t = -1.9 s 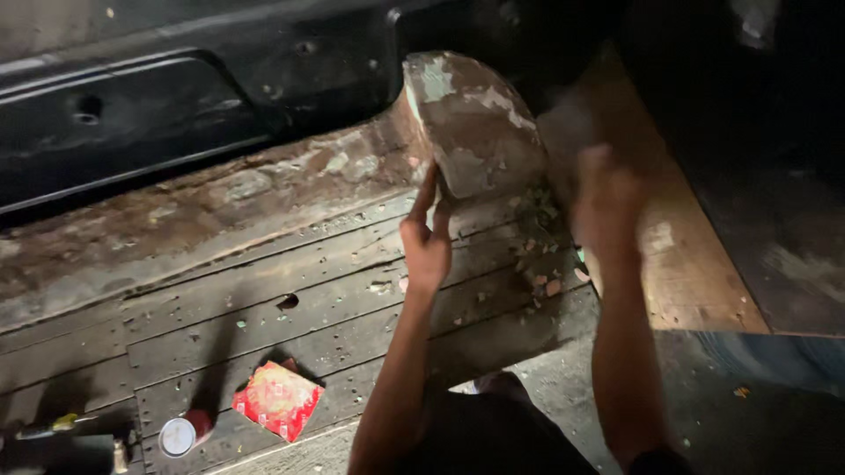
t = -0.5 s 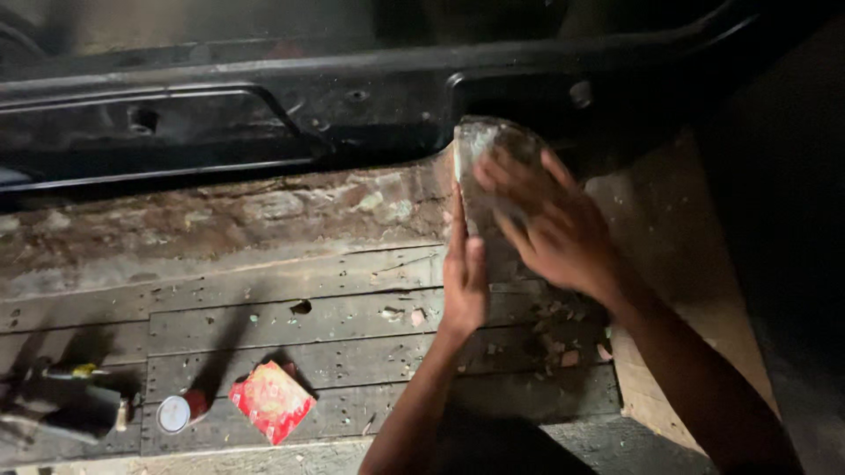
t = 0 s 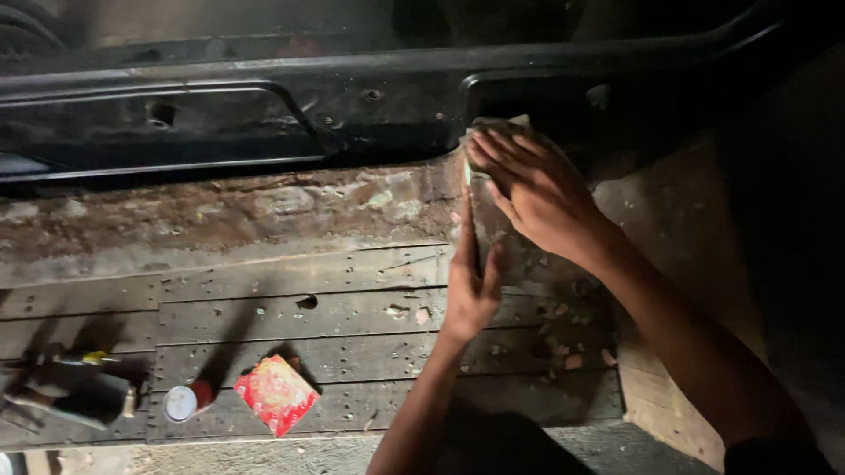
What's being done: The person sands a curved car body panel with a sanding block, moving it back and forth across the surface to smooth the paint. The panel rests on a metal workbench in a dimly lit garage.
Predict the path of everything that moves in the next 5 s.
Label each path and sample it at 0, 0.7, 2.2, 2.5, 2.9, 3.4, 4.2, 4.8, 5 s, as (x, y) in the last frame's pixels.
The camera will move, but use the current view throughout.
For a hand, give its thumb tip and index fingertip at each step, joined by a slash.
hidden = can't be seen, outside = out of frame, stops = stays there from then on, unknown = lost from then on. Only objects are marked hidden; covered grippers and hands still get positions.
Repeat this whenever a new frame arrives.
long rusty curved car body panel: (337, 207) (338, 209) (340, 212) (340, 215) (321, 213) (316, 199) (309, 178) (323, 184) (321, 179)
folded gray sandpaper pad: (504, 142) (513, 142) (563, 185) (531, 167) (480, 142) (515, 153) (492, 116) (478, 103) (508, 103)
left hand: (497, 247)/(465, 191) (501, 250)/(464, 191) (492, 218)/(457, 161) (475, 232)/(455, 165) (430, 210)/(421, 170) (414, 180)/(399, 134) (403, 155)/(377, 113) (413, 159)/(388, 119) (416, 156)/(391, 115)
right hand: (502, 203)/(486, 159) (500, 200)/(483, 159) (538, 215)/(520, 176) (513, 210)/(495, 170) (473, 190)/(458, 155) (482, 182)/(466, 138) (466, 159)/(454, 115) (477, 168)/(453, 127) (486, 162)/(464, 119)

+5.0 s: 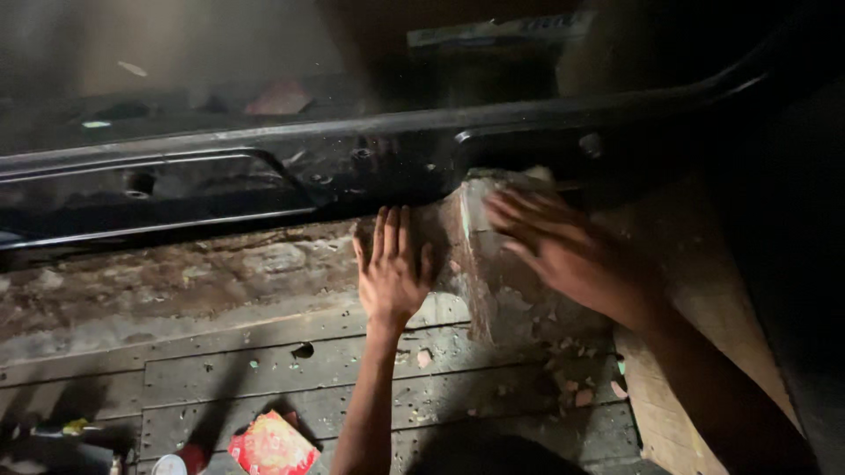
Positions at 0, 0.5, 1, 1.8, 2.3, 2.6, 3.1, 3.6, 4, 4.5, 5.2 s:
long rusty curved car body panel: (330, 264) (321, 273) (326, 270) (329, 275) (324, 267) (328, 275) (319, 301) (311, 295) (319, 275) (323, 267) (322, 259)
folded gray sandpaper pad: (526, 195) (475, 195) (517, 210) (559, 227) (517, 209) (586, 197) (540, 252) (550, 259) (508, 244) (493, 250) (506, 229)
left hand: (429, 238)/(401, 197) (417, 249)/(391, 209) (421, 242)/(400, 202) (424, 245)/(402, 205) (413, 242)/(393, 203) (417, 248)/(397, 209) (418, 270)/(395, 233) (409, 268)/(387, 225) (412, 257)/(390, 216) (413, 249)/(393, 211) (413, 241)/(390, 200)
right hand: (505, 252)/(482, 213) (484, 253)/(461, 216) (504, 260)/(482, 221) (525, 268)/(503, 231) (488, 255)/(466, 217) (573, 222)/(558, 226) (510, 299)/(503, 246) (506, 295)/(515, 236) (490, 255)/(479, 224) (482, 280)/(465, 230) (486, 254)/(476, 214)

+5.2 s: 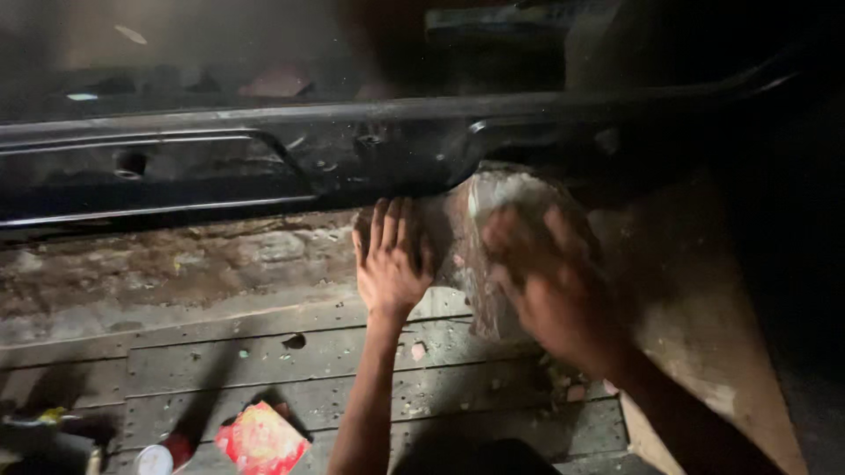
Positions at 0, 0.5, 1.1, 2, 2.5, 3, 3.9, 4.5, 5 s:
long rusty curved car body panel: (327, 253) (330, 248) (345, 243) (502, 386) (511, 460) outside outside outside outside
folded gray sandpaper pad: (526, 232) (518, 213) (607, 215) (739, 334) (740, 386) outside outside outside outside
left hand: (423, 238)/(402, 194) (422, 230)/(404, 193) (432, 231)/(414, 192) (711, 436)/(662, 364) outside outside outside outside outside
right hand: (502, 257)/(495, 216) (499, 243)/(484, 196) (608, 232)/(597, 228) (761, 372)/(720, 344) (754, 419)/(710, 382) outside/(729, 456) outside outside outside

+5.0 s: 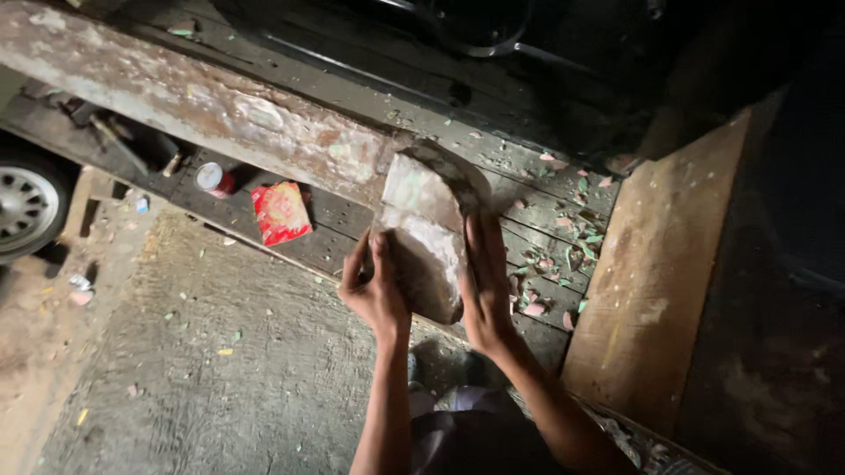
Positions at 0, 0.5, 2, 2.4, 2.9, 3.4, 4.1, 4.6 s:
long rusty curved car body panel: (301, 140) (315, 150) (292, 130) (285, 126) (272, 122) (264, 128) (262, 127) (265, 117)
folded gray sandpaper pad: (471, 251) (465, 201) (424, 162) (403, 143) (421, 178) (408, 182) (435, 223) (415, 157)
left hand: (381, 241)/(369, 228) (397, 245)/(382, 237) (382, 237)/(367, 227) (378, 227)/(360, 216) (368, 228)/(357, 212) (362, 231)/(349, 217) (356, 227)/(345, 212) (361, 220)/(349, 205)
right hand: (470, 252)/(474, 203) (468, 234)/(462, 186) (433, 188)/(420, 146) (410, 174)/(401, 127) (412, 191)/(404, 138) (401, 201)/(386, 158) (408, 206)/(404, 155) (407, 176)/(403, 134)

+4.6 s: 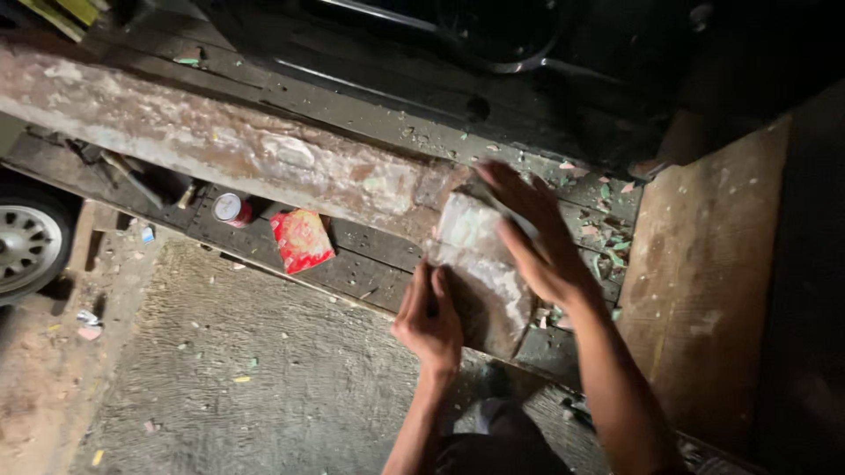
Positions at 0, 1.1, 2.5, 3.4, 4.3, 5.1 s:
long rusty curved car body panel: (330, 172) (368, 156) (418, 117) (388, 128) (358, 198) (350, 196)
folded gray sandpaper pad: (508, 211) (566, 210) (602, 213) (580, 167) (574, 325) (571, 323)
left hand: (435, 272)/(421, 257) (464, 240)/(439, 217) (500, 188)/(475, 162) (475, 223)/(453, 201) (443, 300)/(433, 287) (443, 295)/(429, 281)
right hand: (507, 235)/(488, 185) (550, 253)/(543, 237) (612, 214)/(606, 181) (567, 185)/(548, 189) (564, 311)/(562, 251) (549, 310)/(540, 255)

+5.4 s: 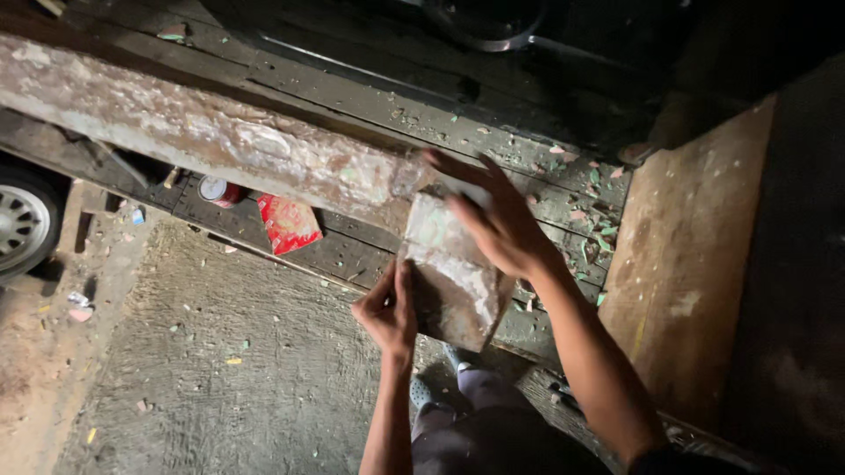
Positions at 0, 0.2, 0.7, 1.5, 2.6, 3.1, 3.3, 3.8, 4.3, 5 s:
long rusty curved car body panel: (301, 161) (306, 158) (309, 144) (308, 141) (326, 126) (334, 111) (333, 110) (333, 102) (344, 102) (350, 103)
folded gray sandpaper pad: (462, 187) (518, 278) (517, 230) (528, 246) (530, 262) (527, 209) (531, 178) (543, 232) (551, 139) (548, 157)
left hand: (400, 267)/(390, 255) (399, 263)/(389, 250) (408, 246)/(396, 234) (413, 238)/(400, 228) (420, 211)/(406, 205) (426, 193)/(412, 185) (426, 190)/(412, 182) (426, 186)/(410, 180) (432, 179)/(419, 173) (433, 180)/(418, 173)
right hand: (462, 216)/(447, 181) (502, 248)/(487, 194) (491, 225)/(481, 175) (508, 232)/(495, 179) (514, 240)/(522, 176) (511, 197)/(512, 140) (509, 180)/(513, 126) (525, 216)/(532, 170) (537, 161)/(527, 114) (531, 216)/(523, 225)

